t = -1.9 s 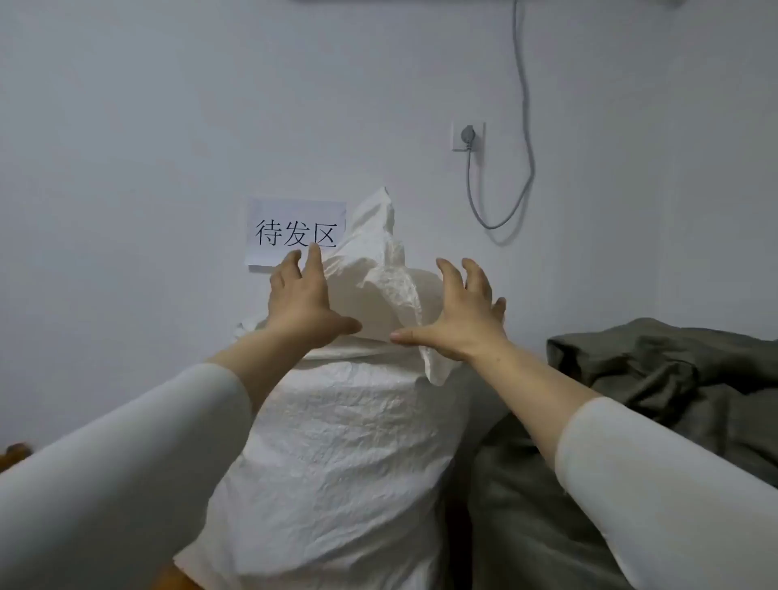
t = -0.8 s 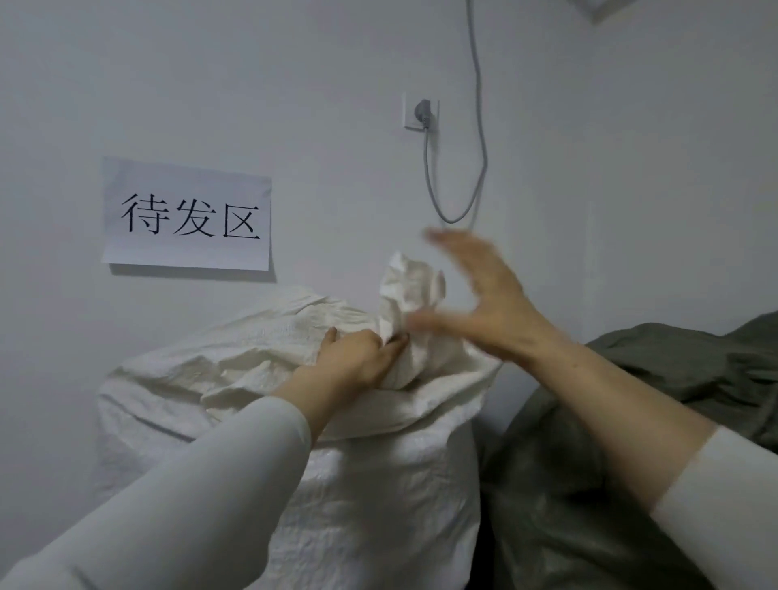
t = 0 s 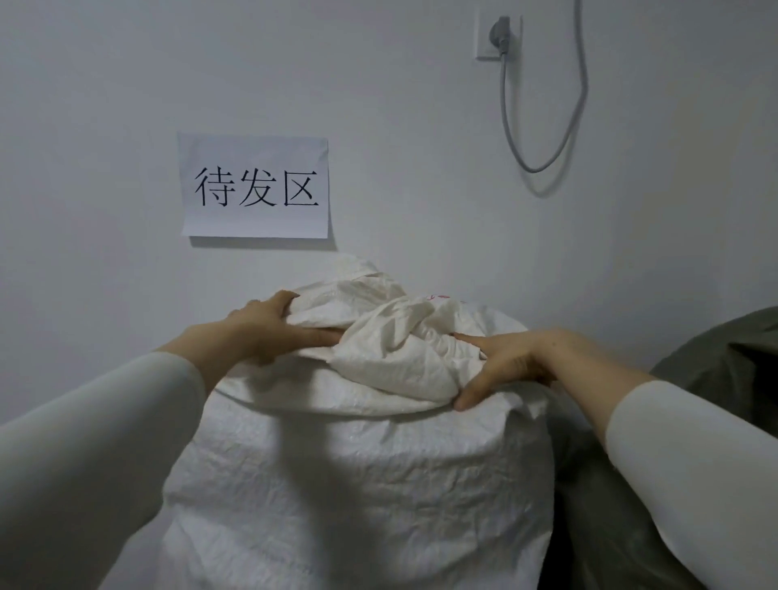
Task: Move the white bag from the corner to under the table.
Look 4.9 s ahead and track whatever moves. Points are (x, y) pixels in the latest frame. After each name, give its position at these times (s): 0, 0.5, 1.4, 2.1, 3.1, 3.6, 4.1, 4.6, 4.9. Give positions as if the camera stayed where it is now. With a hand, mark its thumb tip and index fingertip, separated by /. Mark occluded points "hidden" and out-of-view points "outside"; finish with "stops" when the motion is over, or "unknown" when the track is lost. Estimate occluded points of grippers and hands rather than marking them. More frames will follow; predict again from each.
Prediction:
white woven bag: (365, 444) (376, 431) (386, 426) (383, 438) hidden hidden hidden hidden hidden
left hand: (350, 337)/(307, 296) (309, 265)/(299, 304) (335, 284)/(271, 292) (308, 271)/(278, 312) unknown
right hand: (455, 414)/(440, 340) (447, 343)/(456, 343) (464, 356)/(484, 341) (470, 371)/(489, 342) unknown

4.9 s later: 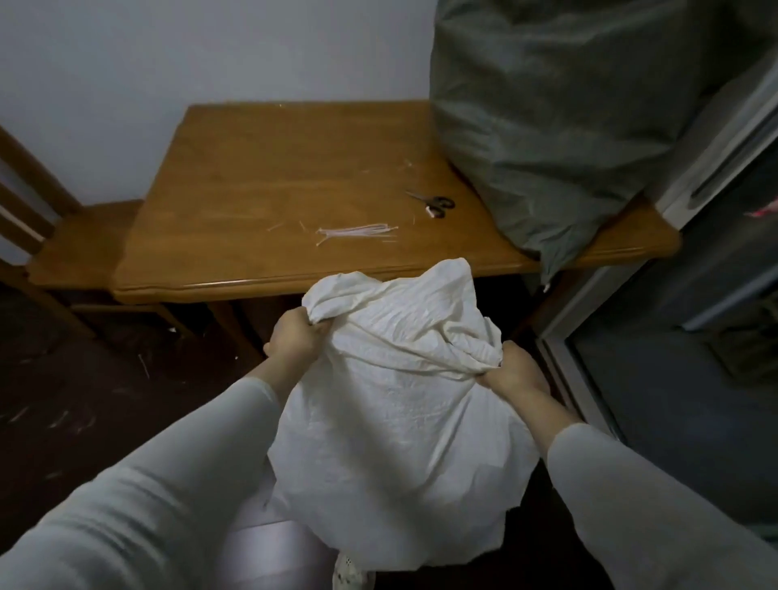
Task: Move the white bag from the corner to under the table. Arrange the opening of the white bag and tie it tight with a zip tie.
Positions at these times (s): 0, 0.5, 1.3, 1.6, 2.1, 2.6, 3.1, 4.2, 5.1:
white woven bag: (399, 414) (371, 379) (399, 363) (398, 343) (358, 322) (365, 348) (380, 337) (396, 316) (378, 316)
left hand: (336, 305)/(327, 325) (312, 342)/(311, 352) (338, 335)/(339, 320) (388, 320)/(352, 277) (370, 281)/(372, 261) (312, 266)/(311, 266) (323, 269)/(328, 263) (331, 255)/(333, 263) (332, 258)/(324, 250)
right hand: (475, 374)/(491, 360) (438, 360)/(445, 364) (429, 343)/(432, 328) (437, 272)/(427, 270) (426, 225)/(395, 218) (411, 304)/(403, 307) (374, 198)/(371, 205) (415, 184)/(410, 181) (379, 219)/(365, 215)

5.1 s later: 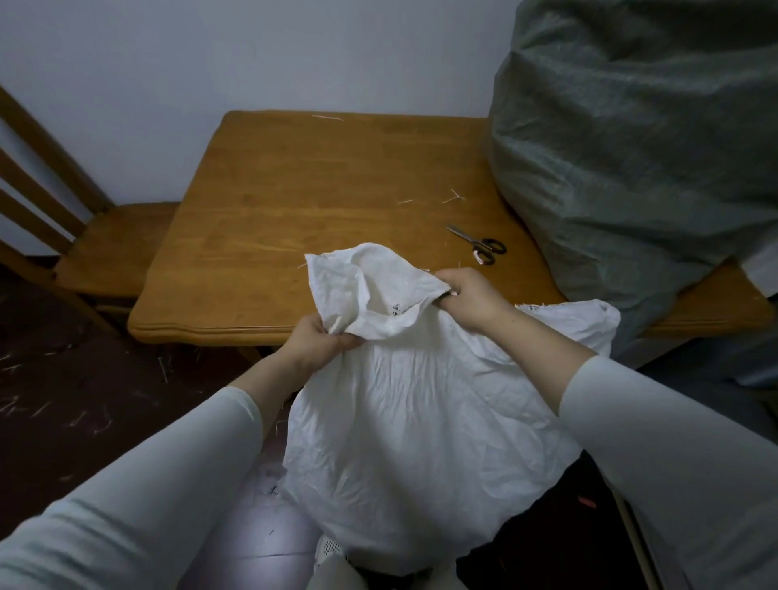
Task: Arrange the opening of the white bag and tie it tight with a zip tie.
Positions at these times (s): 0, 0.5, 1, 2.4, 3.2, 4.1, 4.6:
white woven bag: (419, 414) (450, 420) (437, 417) (454, 426) (455, 417) (453, 418) (461, 423)
left hand: (371, 338)/(362, 323) (425, 341)/(421, 330) (414, 341)/(409, 337) (418, 346)/(422, 347) (419, 342)/(385, 329) (444, 352)/(431, 341) (448, 361)/(453, 359)
right hand: (429, 294)/(413, 286) (419, 315)/(399, 293) (473, 382)/(465, 360) (473, 329)/(474, 290) (500, 329)/(489, 332) (485, 337)/(487, 341) (455, 321)/(453, 324)

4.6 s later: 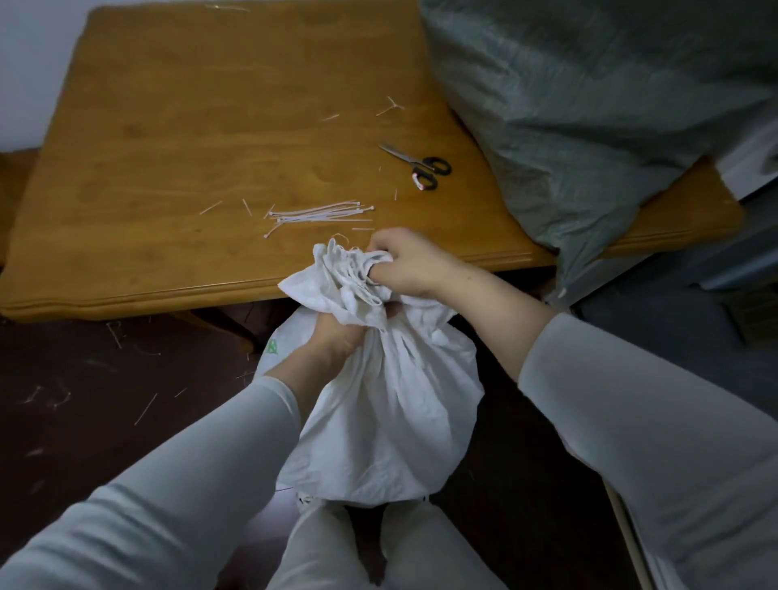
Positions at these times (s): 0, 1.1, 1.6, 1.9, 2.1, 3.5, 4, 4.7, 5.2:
white woven bag: (383, 383) (393, 379) (375, 377) (365, 377) (367, 372) (363, 380) (358, 370) (351, 375) (359, 379)
left hand: (371, 312)/(378, 308) (404, 278)/(396, 269) (419, 334)/(401, 291) (438, 363)/(349, 283) (420, 320)/(387, 292) (401, 331)/(379, 324) (373, 323)/(366, 343) (371, 337)/(368, 329) (404, 358)/(394, 335)
right hand: (366, 268)/(364, 271) (378, 339)/(407, 236) (368, 258)/(392, 255) (381, 257)/(402, 256) (391, 260)/(403, 268) (400, 336)/(400, 333) (373, 414)/(396, 332) (373, 381)/(378, 370) (373, 327)/(376, 334)

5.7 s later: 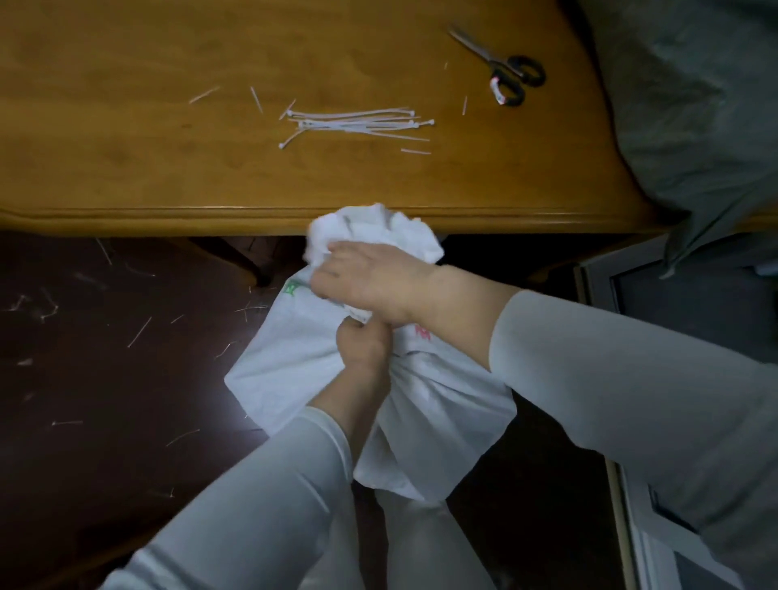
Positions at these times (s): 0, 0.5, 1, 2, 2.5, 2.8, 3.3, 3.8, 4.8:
white woven bag: (371, 359) (363, 355) (380, 346) (383, 351) (376, 359) (377, 358) (377, 358) (373, 365) (364, 360)
white zip tie: hidden hidden hidden (383, 149) (386, 223) (388, 262) (391, 321) (361, 338) (349, 323)
left hand: (382, 305)/(387, 315) (363, 289)/(367, 302) (355, 272)/(373, 286) (365, 276)/(383, 293) (391, 301)/(361, 295) unknown
right hand: (357, 289)/(332, 288) (378, 341)/(390, 340) (413, 134)/(402, 114) (423, 180)/(421, 178) (409, 295)/(407, 301) unknown

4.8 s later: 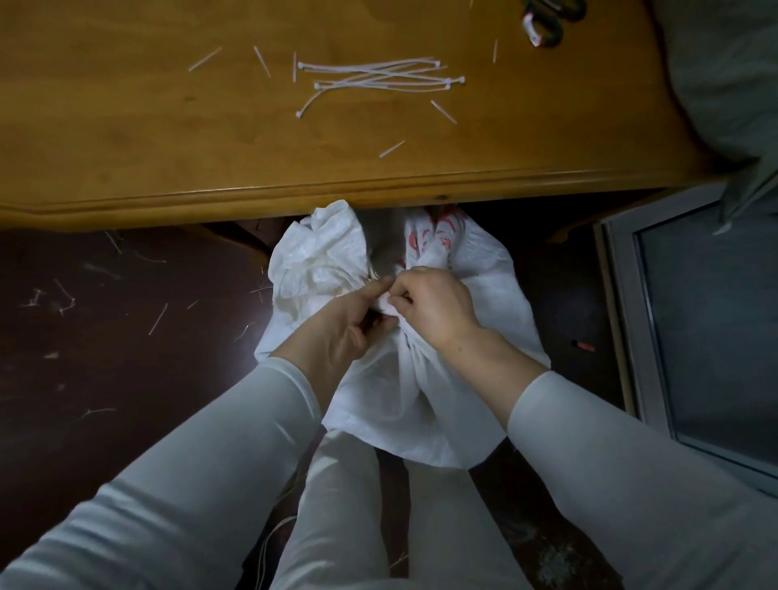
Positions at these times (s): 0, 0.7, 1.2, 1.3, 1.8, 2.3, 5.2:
white woven bag: (399, 341) (402, 338) (405, 334) (407, 336) (409, 337) (408, 354) hidden
white zip tie: (381, 303) (383, 302) (388, 291) (389, 294) (405, 297) (389, 339) hidden
left hand: (398, 282)/(401, 298) (391, 288)/(392, 298) (402, 288)/(399, 299) (403, 289)/(402, 298) (398, 269)/(412, 256) (387, 334)/(392, 326) unknown
right hand: (396, 288)/(391, 288) (389, 301)/(388, 298) (387, 311)/(381, 300) (395, 332)/(388, 317) (401, 289)/(395, 289) (428, 234)/(427, 241) unknown

